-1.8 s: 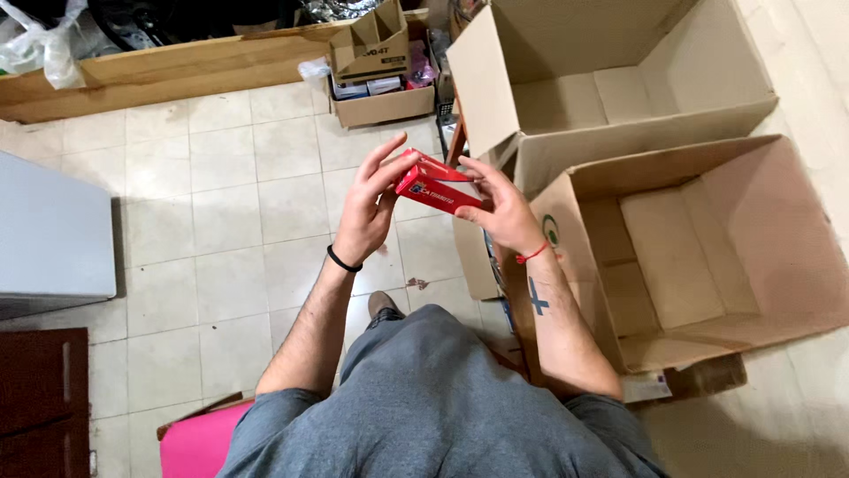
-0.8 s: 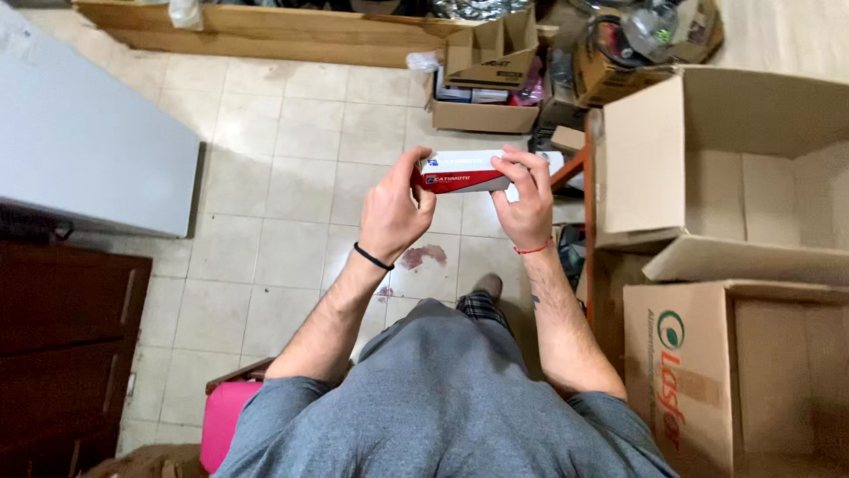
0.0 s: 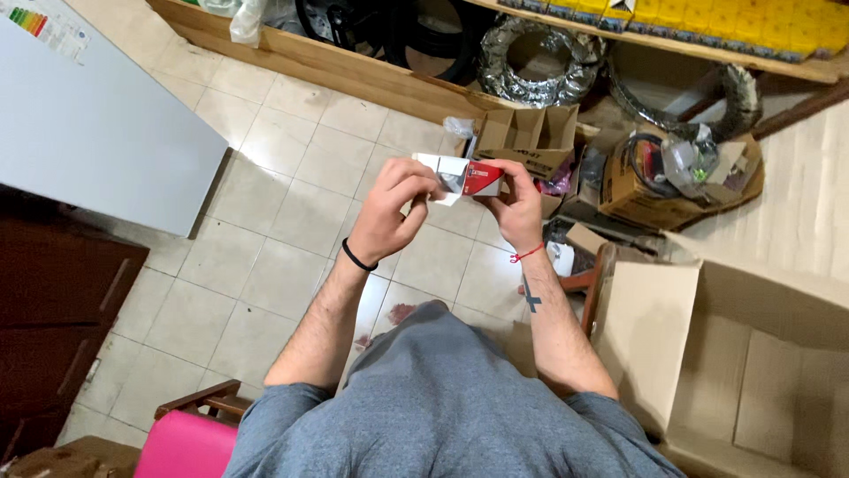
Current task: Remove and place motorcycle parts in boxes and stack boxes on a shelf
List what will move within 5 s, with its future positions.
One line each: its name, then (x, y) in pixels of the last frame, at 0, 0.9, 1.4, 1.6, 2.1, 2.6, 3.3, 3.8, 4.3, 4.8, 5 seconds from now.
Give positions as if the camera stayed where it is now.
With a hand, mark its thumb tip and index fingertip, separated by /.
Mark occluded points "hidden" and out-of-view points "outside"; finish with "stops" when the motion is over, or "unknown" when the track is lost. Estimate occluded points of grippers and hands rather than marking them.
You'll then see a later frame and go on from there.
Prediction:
red and grey Catimoto part box: (468, 178) (449, 84) (406, 26) (404, 18) outside outside outside outside outside outside outside
red and metal part in clear plastic bag: hidden (430, 103) (402, 49) (390, 26) outside outside outside outside outside outside outside
left hand: (416, 187)/(442, 193) (408, 74)/(418, 51) (366, 38)/(372, 26) (363, 28)/(366, 15) outside outside outside outside outside outside outside
right hand: (473, 192)/(490, 162) (461, 111)/(470, 74) (426, 42)/(434, 9) (429, 17)/(433, 1) outside outside outside outside outside outside outside

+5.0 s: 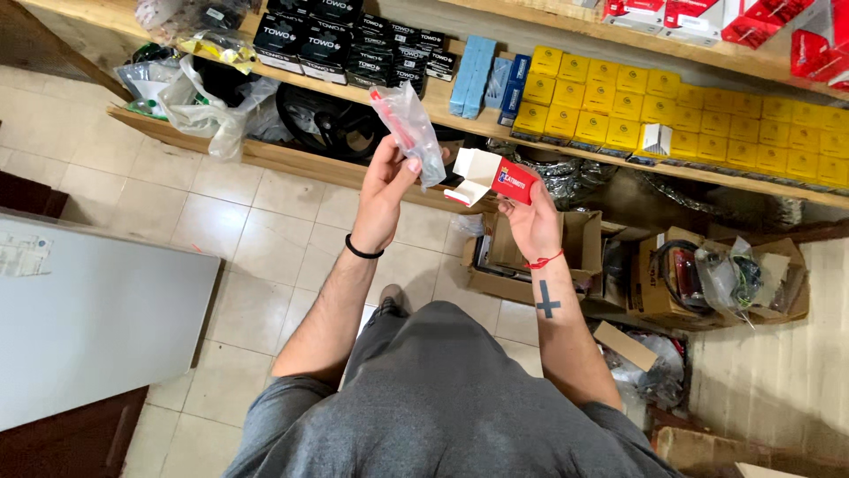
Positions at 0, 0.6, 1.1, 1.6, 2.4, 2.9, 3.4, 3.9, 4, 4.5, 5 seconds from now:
red and grey Catimoto part box: (501, 179) (494, 181) (459, 174) (417, 173) (413, 176) (422, 173) (411, 177) (412, 176) (417, 173) (428, 184) (467, 171)
red and metal part in clear plastic bag: (409, 133) (416, 141) (366, 132) (329, 151) (323, 156) (352, 161) hidden hidden hidden hidden hidden
left hand: (422, 159)/(424, 136) (428, 170)/(422, 147) (378, 160)/(367, 138) (348, 175)/(330, 154) (328, 167)/(300, 104) (355, 181)/(361, 157) (358, 165)/(358, 161) (358, 177)/(356, 172) (367, 204)/(369, 169) (379, 185)/(386, 163) (444, 184)/(444, 137)
right hand: (540, 180)/(521, 165) (532, 183)/(513, 166) (482, 188)/(477, 155) (421, 192)/(431, 158) (413, 199)/(428, 167) (421, 199)/(437, 168) (421, 200)/(438, 165) (435, 191)/(450, 158) (444, 187)/(454, 161) (463, 178)/(454, 163) (506, 176)/(500, 167)

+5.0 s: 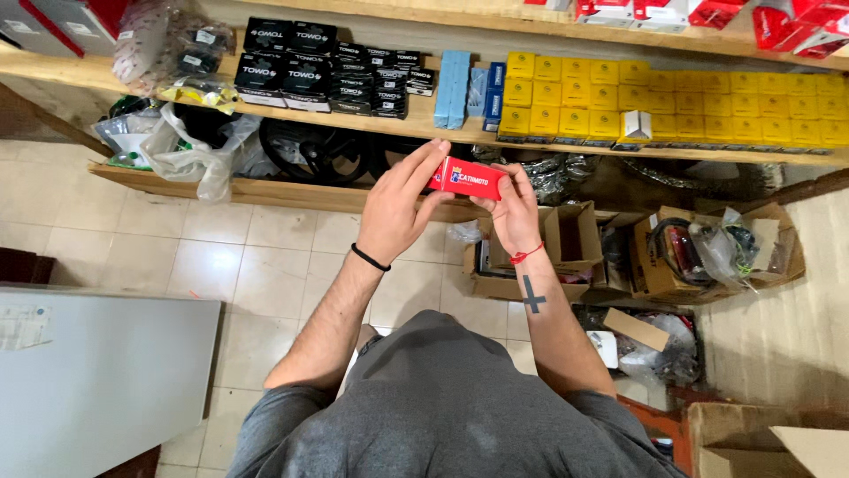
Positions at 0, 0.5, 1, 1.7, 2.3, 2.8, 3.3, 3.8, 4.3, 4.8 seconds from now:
red and grey Catimoto part box: (467, 178) (482, 155) (467, 78) outside outside outside outside hidden hidden hidden
left hand: (452, 193)/(447, 147) (483, 156)/(474, 99) (426, 53)/outside (354, 222)/(358, 217) (382, 168)/(386, 170) (374, 168)/(379, 180) (365, 200)/(364, 203) (382, 220)/(381, 216) (518, 377)/(517, 377) (523, 468)/(521, 463)
right hand: (505, 177)/(498, 169) (529, 163)/(517, 166) (461, 119)/(486, 81) outside outside outside (443, 159)/(441, 144) (445, 397)/(451, 395) outside outside

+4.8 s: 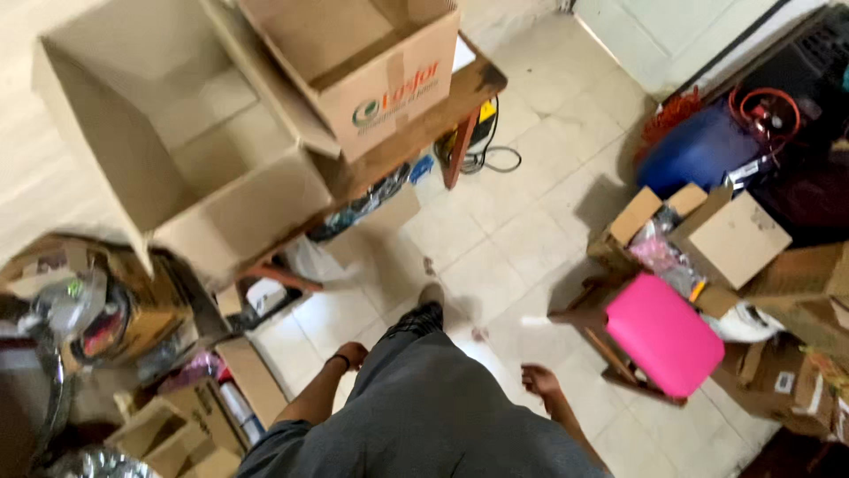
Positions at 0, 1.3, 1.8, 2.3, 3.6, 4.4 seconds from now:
red and grey Catimoto part box: hidden (357, 107) (357, 107) (353, 125) outside outside
left hand: (378, 347)/(379, 346) (399, 88)/(412, 97) (313, 76)/(298, 59) (307, 88)/(299, 78) (321, 34)/(311, 15) (397, 34)/(361, 44)
right hand: (523, 368)/(519, 361) outside outside (368, 110)/(353, 116) outside outside/(379, 13)

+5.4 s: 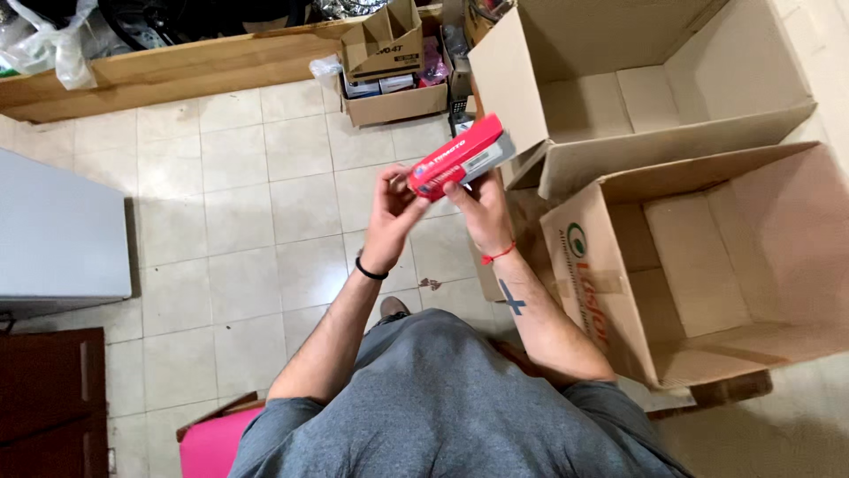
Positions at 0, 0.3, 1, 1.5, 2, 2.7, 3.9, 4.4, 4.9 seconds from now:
red and grey Catimoto part box: (460, 158) (404, 149) (351, 116) (333, 30) outside outside outside outside outside
left hand: (420, 195)/(405, 164) (390, 175)/(375, 127) (337, 125)/(329, 97) (308, 51)/outside outside outside outside outside outside
right hand: (447, 191)/(467, 146) (409, 172)/(416, 128) (361, 137)/(354, 92) (349, 51)/(330, 9) (325, 13)/outside (265, 2)/outside outside outside outside

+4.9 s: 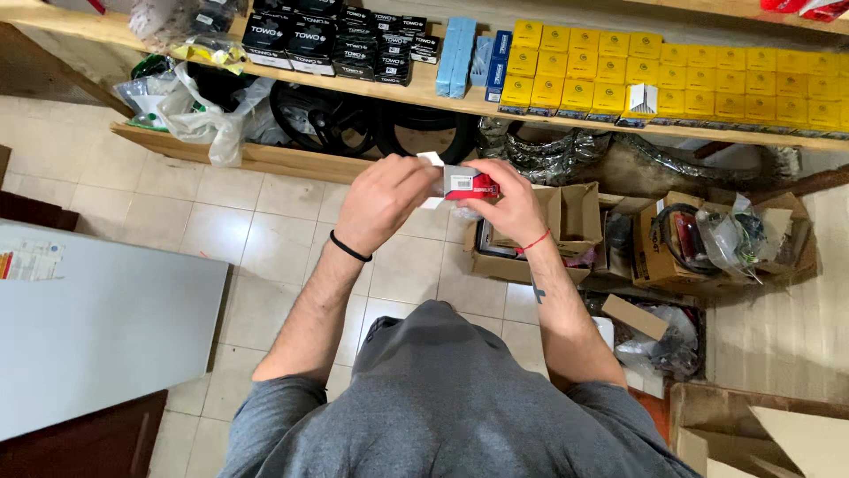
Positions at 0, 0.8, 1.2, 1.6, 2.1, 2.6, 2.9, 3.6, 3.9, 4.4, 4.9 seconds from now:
red and grey Catimoto part box: (467, 183) (463, 158) (454, 155) (444, 156) (439, 152) (440, 155) (438, 153) (427, 148) (416, 147) (412, 153) (418, 160)
red and metal part in clear plastic bag: hidden (392, 139) (359, 108) (357, 103) (351, 121) (367, 140) (371, 134) (383, 132) hidden hidden hidden
left hand: (430, 186)/(434, 181) (361, 135)/(373, 132) (319, 111)/(321, 104) (326, 121)/(332, 118) (311, 119)/(314, 113) (335, 138)/(346, 135) (340, 122)/(350, 117) (376, 145)/(375, 114) (385, 143)/(384, 141) (382, 154)/(379, 142) (383, 157)/(386, 130)
right hand: (459, 202)/(466, 166) (454, 181)/(464, 143) (449, 181)/(468, 144) (438, 181)/(456, 144) (431, 176)/(448, 139) (428, 175)/(446, 138) (427, 173)/(442, 137) (417, 168)/(429, 130) (415, 168)/(427, 131) (410, 177)/(421, 136) (431, 177)/(426, 139)

